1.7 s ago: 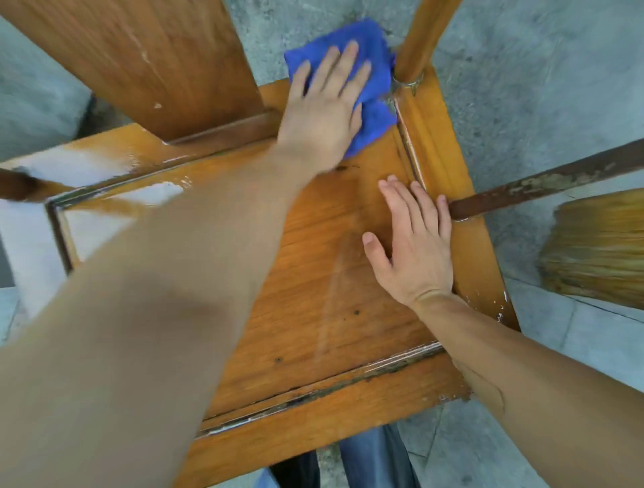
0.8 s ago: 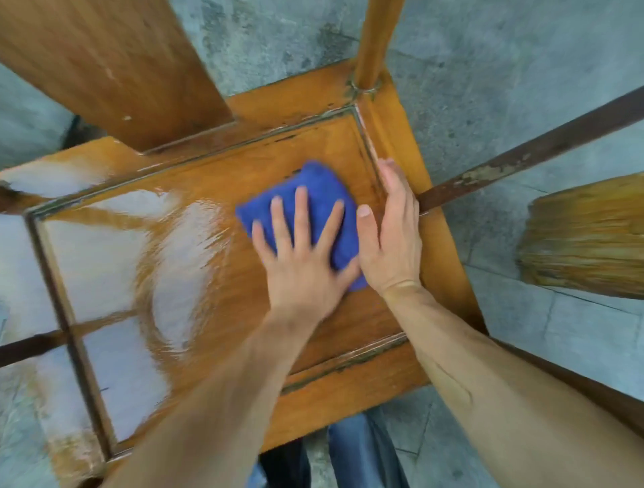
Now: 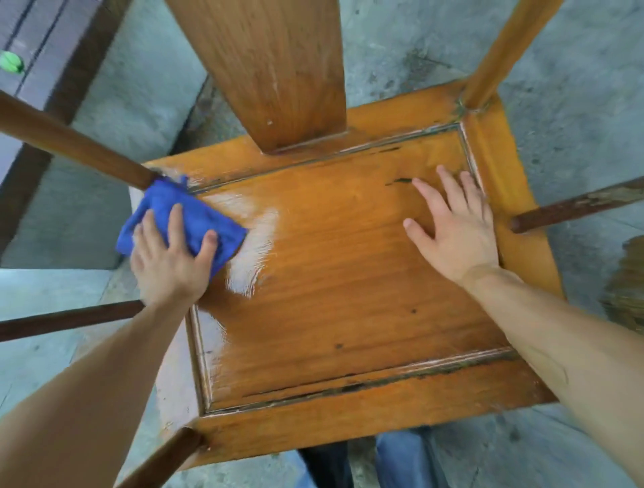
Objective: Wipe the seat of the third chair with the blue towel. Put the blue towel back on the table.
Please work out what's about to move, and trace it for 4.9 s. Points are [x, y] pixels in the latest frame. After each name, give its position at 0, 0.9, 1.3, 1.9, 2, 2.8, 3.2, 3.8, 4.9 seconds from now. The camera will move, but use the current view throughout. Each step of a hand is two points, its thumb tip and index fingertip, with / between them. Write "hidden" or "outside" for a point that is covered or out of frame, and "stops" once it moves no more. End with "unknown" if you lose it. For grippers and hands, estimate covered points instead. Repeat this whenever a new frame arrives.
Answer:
blue towel: [181, 223] [371, 154] [391, 141] [281, 340] [371, 346] [228, 310] [426, 331] [286, 298] [258, 311]
left hand: [215, 235]/[182, 211] [411, 179]/[390, 143] [392, 188]/[395, 150] [330, 384]/[313, 338] [399, 401]/[391, 350] [269, 329]/[234, 307] [456, 381]/[454, 335] [319, 314]/[308, 277] [200, 299]/[173, 292]
right hand: [411, 219]/[419, 182] [412, 226]/[435, 179] [412, 224]/[445, 172] [414, 206]/[408, 174] [417, 201]/[410, 175] [419, 183]/[408, 180] [419, 215]/[412, 183] [343, 285]/[347, 248] [321, 293]/[325, 264]

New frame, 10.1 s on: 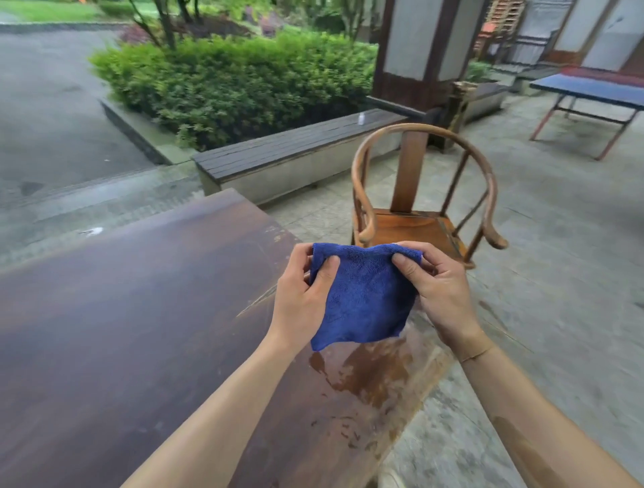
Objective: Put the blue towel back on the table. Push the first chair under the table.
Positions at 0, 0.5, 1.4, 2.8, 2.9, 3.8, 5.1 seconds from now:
blue towel: [362, 294] [387, 270] [381, 386] [364, 361] stops
left hand: [333, 255]/[333, 257] [353, 247]/[357, 250] [349, 374]/[349, 375] [378, 217]/[339, 190] [381, 212]/[340, 183] [515, 225]/[495, 194] [618, 199]/[605, 183]
right hand: [394, 256]/[389, 247] [395, 232]/[396, 226] [374, 351]/[372, 350] [439, 190]/[429, 168] [447, 187]/[436, 163] [590, 226]/[579, 211] outside

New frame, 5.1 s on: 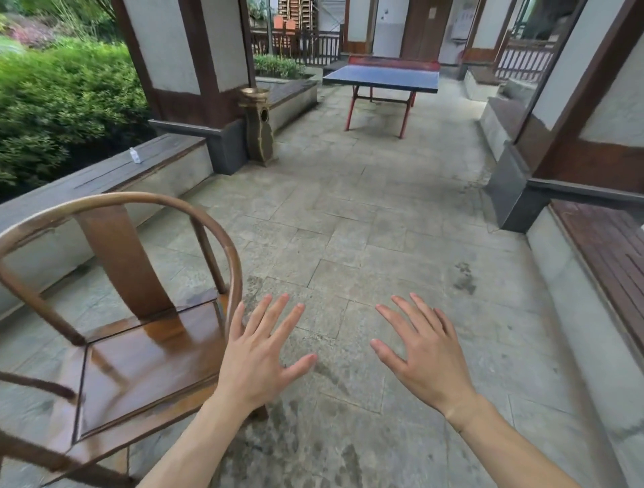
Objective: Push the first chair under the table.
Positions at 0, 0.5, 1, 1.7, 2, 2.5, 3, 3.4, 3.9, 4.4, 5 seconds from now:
left hand: [313, 351]/[299, 305] [333, 247]/[323, 228] [331, 182]/[320, 178] [282, 145]/[270, 146] [259, 138]/[246, 139] [226, 127]/[213, 133] [173, 138]/[161, 147] [156, 151]/[150, 163] [157, 159]/[162, 172] [202, 228]/[211, 240] [222, 259]/[222, 281]
right hand: [377, 337]/[381, 309] [376, 236]/[378, 225] [361, 177]/[359, 174] [299, 136]/[297, 136] [273, 129]/[270, 130] [231, 119]/[225, 121] [172, 131]/[162, 134] [142, 143]/[130, 149] [113, 151]/[101, 160] [127, 233]/[106, 241] [137, 287]/[111, 295]

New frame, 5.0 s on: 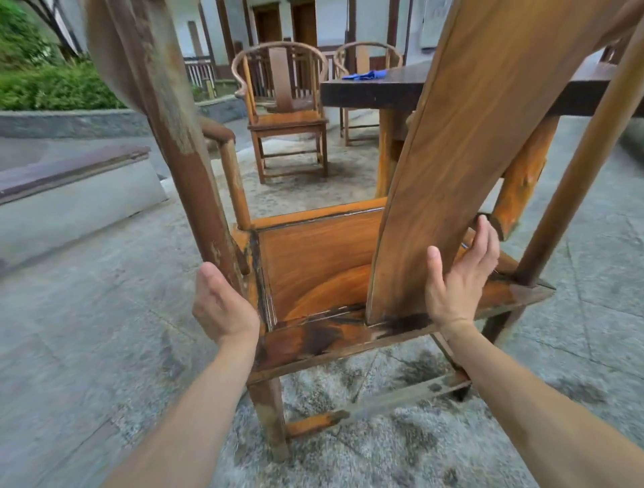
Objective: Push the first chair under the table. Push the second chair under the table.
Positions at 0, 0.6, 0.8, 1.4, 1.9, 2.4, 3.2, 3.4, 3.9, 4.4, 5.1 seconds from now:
wooden round-back armchair: [357, 252] [364, 247] [361, 244] [331, 225] [325, 204] [334, 186] [351, 168] [365, 151] stops
left hand: [191, 268]/[230, 282] [195, 276]/[169, 253] [196, 275]/[172, 252] [183, 233]/[183, 208] [208, 191]/[210, 186] [243, 158]/[244, 154] [269, 142]/[276, 141] [268, 140]/[267, 139] outside outside outside
right hand: [437, 245]/[481, 223] [438, 238]/[480, 215] [438, 238]/[480, 218] [401, 225]/[443, 210] [375, 201]/[412, 190] [363, 178]/[394, 168] [370, 167]/[393, 157] [365, 168]/[391, 157] [273, 21]/[300, 18] outside outside

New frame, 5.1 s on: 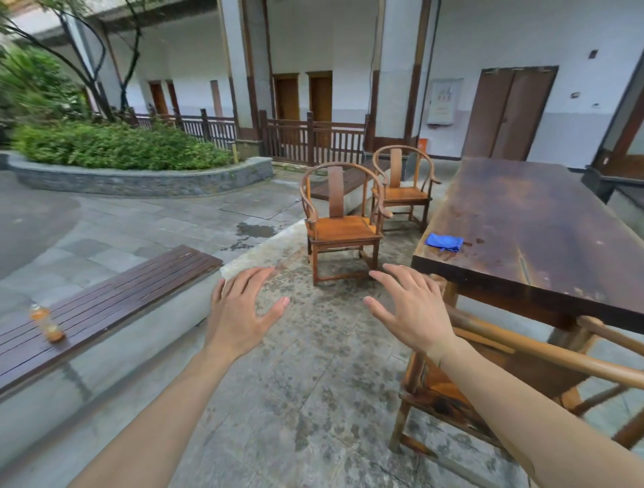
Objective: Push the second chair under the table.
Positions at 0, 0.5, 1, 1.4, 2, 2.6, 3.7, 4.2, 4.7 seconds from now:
left hand: [282, 294]/[272, 268] [270, 246]/[260, 234] [269, 219]/[261, 211] [257, 202]/[250, 196] [261, 187]/[257, 186] [258, 175]/[252, 175] [263, 149]/[262, 149] [274, 147]/[274, 147] [299, 144]/[302, 144]
right hand: [366, 294]/[371, 273] [317, 243]/[321, 234] [306, 219]/[309, 213] [287, 201]/[290, 197] [281, 186]/[285, 185] [271, 173]/[273, 173] [274, 150]/[278, 150] [283, 146]/[287, 146] [305, 144]/[310, 144]

